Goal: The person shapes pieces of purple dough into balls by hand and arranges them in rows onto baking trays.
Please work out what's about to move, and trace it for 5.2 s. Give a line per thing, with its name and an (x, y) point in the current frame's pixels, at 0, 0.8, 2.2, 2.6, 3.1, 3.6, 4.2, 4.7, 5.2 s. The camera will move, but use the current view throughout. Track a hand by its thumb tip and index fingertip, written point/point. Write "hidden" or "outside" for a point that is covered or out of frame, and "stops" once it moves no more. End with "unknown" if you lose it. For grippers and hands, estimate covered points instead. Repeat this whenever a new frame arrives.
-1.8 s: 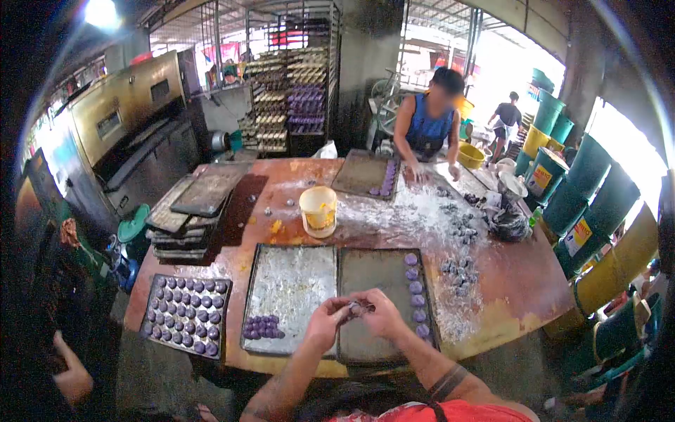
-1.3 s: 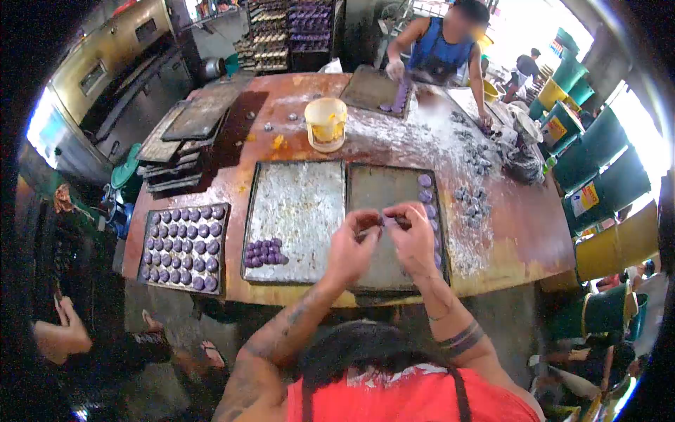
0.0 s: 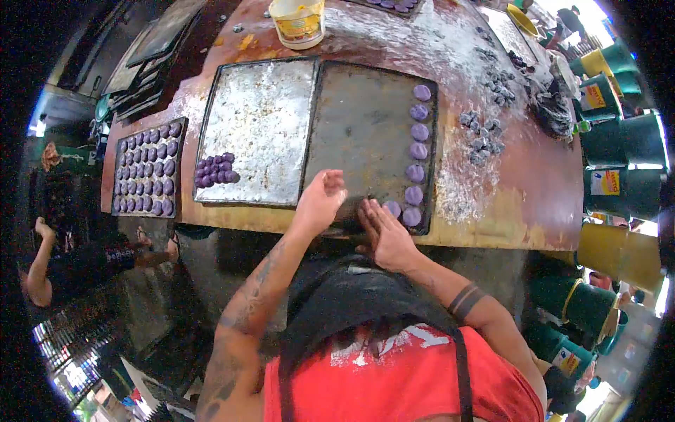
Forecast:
purple dough ball: hidden (255, 130) (377, 170) (359, 184) (346, 208) stops
purple dough ball: hidden hidden hidden hidden hidden hidden (352, 164) (370, 144) (351, 182)
left hand: (343, 194)/(339, 176) (261, 137)/(262, 132) (381, 172)/(385, 161) (348, 199)/(345, 173) (327, 208)/(325, 192) (231, 175)/(226, 172) (355, 164)/(353, 152) (361, 150)/(357, 138) (358, 180)/(358, 163)
right hand: (369, 226)/(371, 205) (448, 171)/(447, 165) (358, 183)/(364, 161) (357, 189)/(361, 175) (369, 201)/(363, 181) (502, 173)/(499, 171) (363, 166)/(359, 154) (380, 150)/(379, 132) (334, 198)/(333, 178)

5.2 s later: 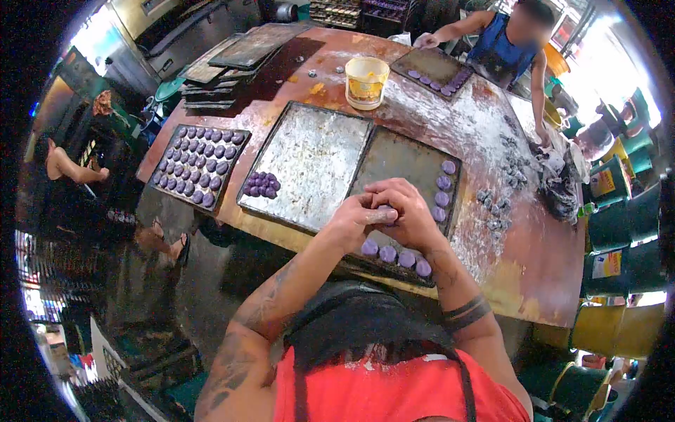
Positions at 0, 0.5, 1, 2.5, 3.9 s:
purple dough ball: (386, 214) (360, 228) (351, 242) stops
purple dough ball: hidden hidden hidden (400, 186) (418, 238)
left hand: (392, 214)/(393, 204) (350, 231)/(342, 215) (328, 241)/(328, 232) (397, 184)/(400, 173) (399, 233)/(395, 209)
right hand: (372, 221)/(376, 204) (360, 228)/(365, 221) (382, 221)/(382, 203) (401, 195)/(407, 180) (417, 242)/(420, 233)

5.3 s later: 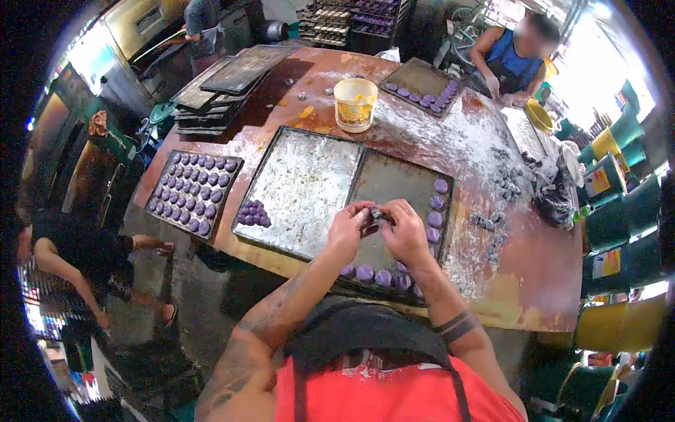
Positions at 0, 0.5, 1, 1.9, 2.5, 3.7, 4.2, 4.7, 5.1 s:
purple dough ball: (376, 215) (422, 214) (404, 210) (388, 257) stops
purple dough ball: hidden hidden hidden hidden hidden (411, 210) (402, 233) (373, 249) (371, 252)
left hand: (368, 216)/(371, 205) (411, 213)/(411, 205) (401, 206)/(403, 200) (356, 248)/(348, 225) (274, 210)/(270, 208) (405, 212)/(405, 204) (407, 227)/(409, 223) (363, 257)/(358, 236) (334, 247)/(332, 240)
right hand: (384, 223)/(382, 209) (421, 214)/(418, 203) (414, 221)/(415, 206) (390, 266)/(391, 250) (502, 253)/(503, 249) (417, 216)/(417, 202) (387, 238)/(396, 219) (374, 247)/(377, 239) (370, 264)/(370, 256)

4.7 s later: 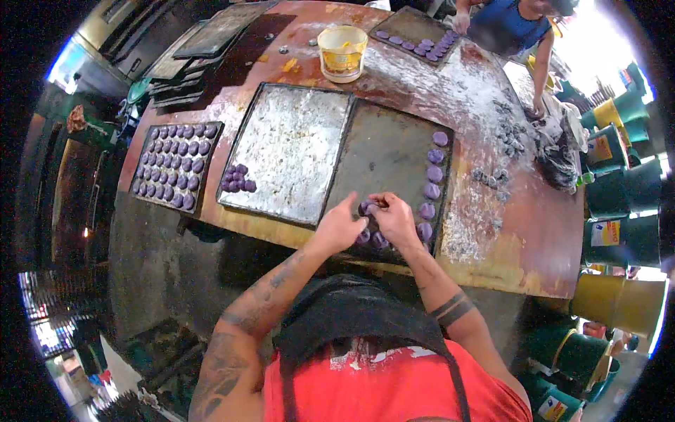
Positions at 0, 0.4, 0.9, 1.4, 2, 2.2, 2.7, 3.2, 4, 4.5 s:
purple dough ball: hidden hidden hidden (386, 191) (408, 169) (396, 170) (393, 193) (342, 205) stops
purple dough ball: hidden hidden hidden hidden hidden hidden hidden hidden (265, 155) (389, 185)
left hand: (358, 218)/(351, 195) (325, 209)/(324, 201) (249, 185)/(245, 182) (380, 192)/(385, 181) (398, 169)/(396, 164) (395, 166)/(392, 154) (387, 197)/(392, 192) (316, 215)/(309, 189) (268, 159)/(268, 155) (390, 180)/(393, 175)
right hand: (370, 207)/(373, 197) (366, 226)/(366, 217) (481, 207)/(484, 199) (393, 196)/(394, 181) (410, 175)/(413, 164) (406, 179)/(403, 160) (370, 203)/(381, 186) (345, 208)/(350, 194) (477, 227)/(483, 222) (398, 193)/(398, 177)

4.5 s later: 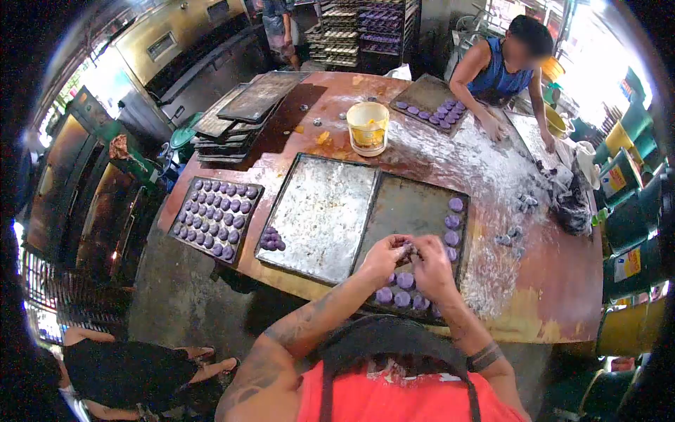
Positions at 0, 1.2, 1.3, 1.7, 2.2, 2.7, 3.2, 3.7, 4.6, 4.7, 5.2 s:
purple dough ball: (407, 250) (430, 253) (425, 252) (430, 266) stops
purple dough ball: hidden hidden hidden hidden (317, 227) (340, 216) (412, 239) (421, 225) (415, 257) (408, 263) (408, 264)
left hand: (408, 246)/(412, 241) (425, 255)/(428, 250) (421, 257)/(419, 244) (397, 266)/(399, 248) (320, 231)/(318, 228) (345, 222)/(345, 216) (405, 239)/(409, 229) (414, 233)/(414, 224) (405, 266)/(396, 242) (398, 265)/(387, 241) (290, 231)/(287, 231)
right hand: (415, 257)/(414, 242) (416, 266)/(421, 251) (428, 261)/(433, 246) (436, 268)/(438, 252) (499, 246)/(499, 237) (443, 251)/(443, 249) (411, 243)/(413, 227) (429, 228)/(429, 217) (415, 259)/(415, 250) (414, 264)/(415, 253) (493, 247)/(495, 235)

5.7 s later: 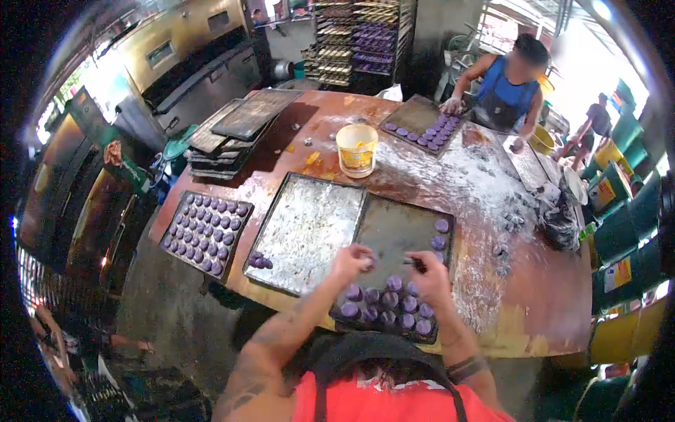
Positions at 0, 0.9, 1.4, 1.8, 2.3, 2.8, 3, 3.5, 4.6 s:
purple dough ball: (370, 260) (413, 259) (411, 267) (377, 278) stops
purple dough ball: hidden hidden hidden hidden hidden hidden (326, 251) (383, 272) (399, 291)
left hand: (369, 261)/(369, 253) (408, 264)/(406, 257) (407, 271)/(410, 269) (360, 277)/(354, 256) (346, 278)/(346, 272) (270, 261)/(268, 257) (330, 255)/(329, 251) (378, 269)/(379, 260) (390, 291)/(397, 293)
right hand: (410, 267)/(411, 257) (418, 268)/(419, 256) (396, 274)/(404, 260) (381, 276)/(380, 266) (459, 236)/(464, 231) (479, 281)/(480, 270) (424, 267)/(426, 257) (385, 280)/(389, 263) (386, 297)/(392, 288)

